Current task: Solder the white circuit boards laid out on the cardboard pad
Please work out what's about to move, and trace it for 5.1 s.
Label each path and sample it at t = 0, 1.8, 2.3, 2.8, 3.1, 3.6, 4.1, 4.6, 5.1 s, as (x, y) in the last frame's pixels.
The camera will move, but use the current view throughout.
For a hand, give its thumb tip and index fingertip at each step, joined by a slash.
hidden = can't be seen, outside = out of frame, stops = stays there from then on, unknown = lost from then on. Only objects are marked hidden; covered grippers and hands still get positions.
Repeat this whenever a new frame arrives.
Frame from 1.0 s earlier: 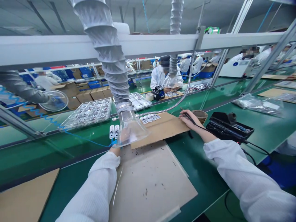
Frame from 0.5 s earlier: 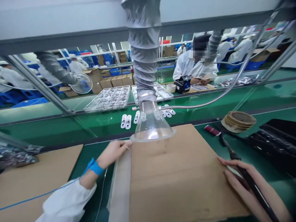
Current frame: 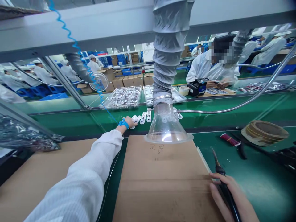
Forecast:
black soldering iron: (224, 185) hidden hidden hidden (225, 185) (226, 183) (226, 189) (225, 191) (188, 166)
thin solder wire: hidden (103, 182) (103, 174) (90, 182) (89, 187) (99, 185) (110, 183) (111, 188) (112, 208)
white oval circuit board: hidden (155, 158) (155, 158) (155, 158) (155, 158) (155, 158) (155, 158) (155, 158) (172, 162)
white oval circuit board: (143, 118) (134, 119) (134, 122) (127, 124) (132, 126) (127, 127) (138, 151) (143, 152) (155, 156)
white oval circuit board: (149, 115) (129, 119) (126, 120) (123, 123) (126, 125) (121, 123) (135, 147) (137, 151) (147, 155)

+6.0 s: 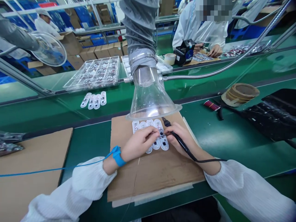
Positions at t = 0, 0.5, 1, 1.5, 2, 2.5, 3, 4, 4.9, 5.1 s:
black soldering iron: (177, 137) (181, 133) (196, 124) (190, 130) (190, 131) (187, 132) (186, 135) (179, 135) (176, 134) (176, 136)
thin solder wire: (138, 166) (117, 155) (115, 153) (116, 154) (116, 154) (116, 154) (115, 154) (113, 152) stops
left hand: (158, 133)/(158, 138) (136, 128)/(135, 131) (130, 128)/(125, 134) (132, 129)/(127, 134) (132, 130)/(130, 134) (133, 130)/(130, 133) (131, 128)/(130, 131) (131, 126)/(125, 131) stops
right hand: (165, 135)/(164, 134) (172, 128)/(174, 134) (192, 120)/(190, 123) (185, 126)/(184, 130) (186, 125)/(185, 130) (182, 128)/(181, 131) (181, 130)/(181, 134) (174, 131)/(174, 134) (171, 132)/(171, 134) (170, 132)/(172, 135)

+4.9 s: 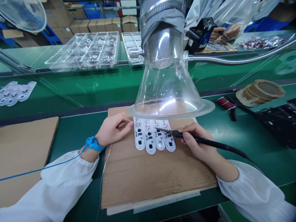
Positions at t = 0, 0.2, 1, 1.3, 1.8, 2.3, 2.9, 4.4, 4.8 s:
black soldering iron: (188, 136) (188, 138) (187, 141) (182, 139) (180, 140) (178, 140) (177, 142) (167, 137) (167, 137)
thin solder wire: (109, 155) (108, 155) (107, 154) (108, 154) (108, 155) (108, 154) (107, 156) (96, 155) (96, 156)
left hand: (131, 122)/(125, 127) (130, 122)/(126, 126) (125, 120)/(123, 122) (127, 122)/(125, 124) (129, 123)/(127, 125) (126, 122)/(124, 124) (128, 123)/(126, 126) (120, 125)/(117, 127) (118, 125)/(115, 126)
right hand: (181, 134)/(181, 135) (181, 134)/(182, 137) (183, 131)/(181, 136) (176, 134)/(175, 137) (174, 136)/(172, 138) (174, 135)/(172, 138) (172, 134)/(172, 139) (159, 132)/(160, 135) (162, 131)/(161, 133)

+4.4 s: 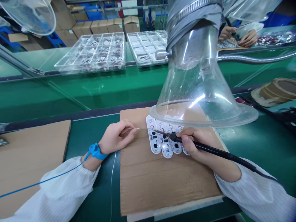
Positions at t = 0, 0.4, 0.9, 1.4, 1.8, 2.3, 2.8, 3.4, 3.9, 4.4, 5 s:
black soldering iron: (187, 142) (187, 142) (184, 142) (184, 143) (196, 142) (252, 178) (246, 182) (243, 179) (237, 181) (237, 179) (242, 180)
thin solder wire: (114, 161) (114, 161) (114, 162) (114, 161) (116, 160) (152, 188) (157, 189) (156, 188) (155, 189) (155, 189) (144, 185)
left hand: (134, 129)/(132, 131) (132, 128)/(131, 130) (133, 129)/(131, 132) (130, 128)/(130, 129) (128, 122)/(127, 123) (175, 146)/(176, 150) (177, 147)/(179, 151) (177, 147)/(179, 152) (176, 149)/(179, 153) (176, 150)/(179, 154) (165, 143)/(167, 147)
right hand: (180, 137)/(178, 138) (182, 135)/(179, 137) (177, 135)/(175, 138) (176, 137)/(175, 141) (188, 136)/(184, 136) (240, 170)/(241, 170) (234, 171)/(235, 175) (233, 171)/(232, 172) (227, 171)/(227, 172) (226, 172)/(226, 171) (236, 173)/(231, 171)

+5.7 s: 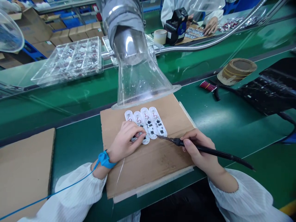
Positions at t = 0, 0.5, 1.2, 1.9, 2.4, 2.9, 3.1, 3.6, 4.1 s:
black soldering iron: (190, 145) (189, 145) (186, 146) (181, 148) (179, 149) (179, 148) (178, 148) stops
thin solder wire: (122, 167) (122, 169) (121, 169) (113, 171) (114, 172) stops
left hand: (143, 134)/(145, 136) (143, 134)/(144, 137) (143, 135)/(144, 137) (134, 140)/(136, 140) (134, 142)/(135, 144) stops
right hand: (183, 139)/(183, 142) (181, 140)/(181, 142) (179, 142)/(179, 142) (178, 145)/(176, 143) (175, 143)/(174, 146) (175, 142)/(174, 145) (172, 143)/(172, 146) (172, 144)/(171, 145) (171, 145)/(170, 146)

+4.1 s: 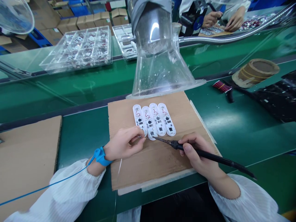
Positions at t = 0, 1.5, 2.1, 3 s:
black soldering iron: (187, 148) (178, 141) (176, 142) (173, 143)
thin solder wire: (120, 166) (111, 160) stops
left hand: (142, 138)/(143, 140) (132, 133)/(131, 134) stops
right hand: (182, 144)/(180, 144) (173, 136)/(172, 137) (169, 139)/(169, 139) (165, 142)/(166, 139)

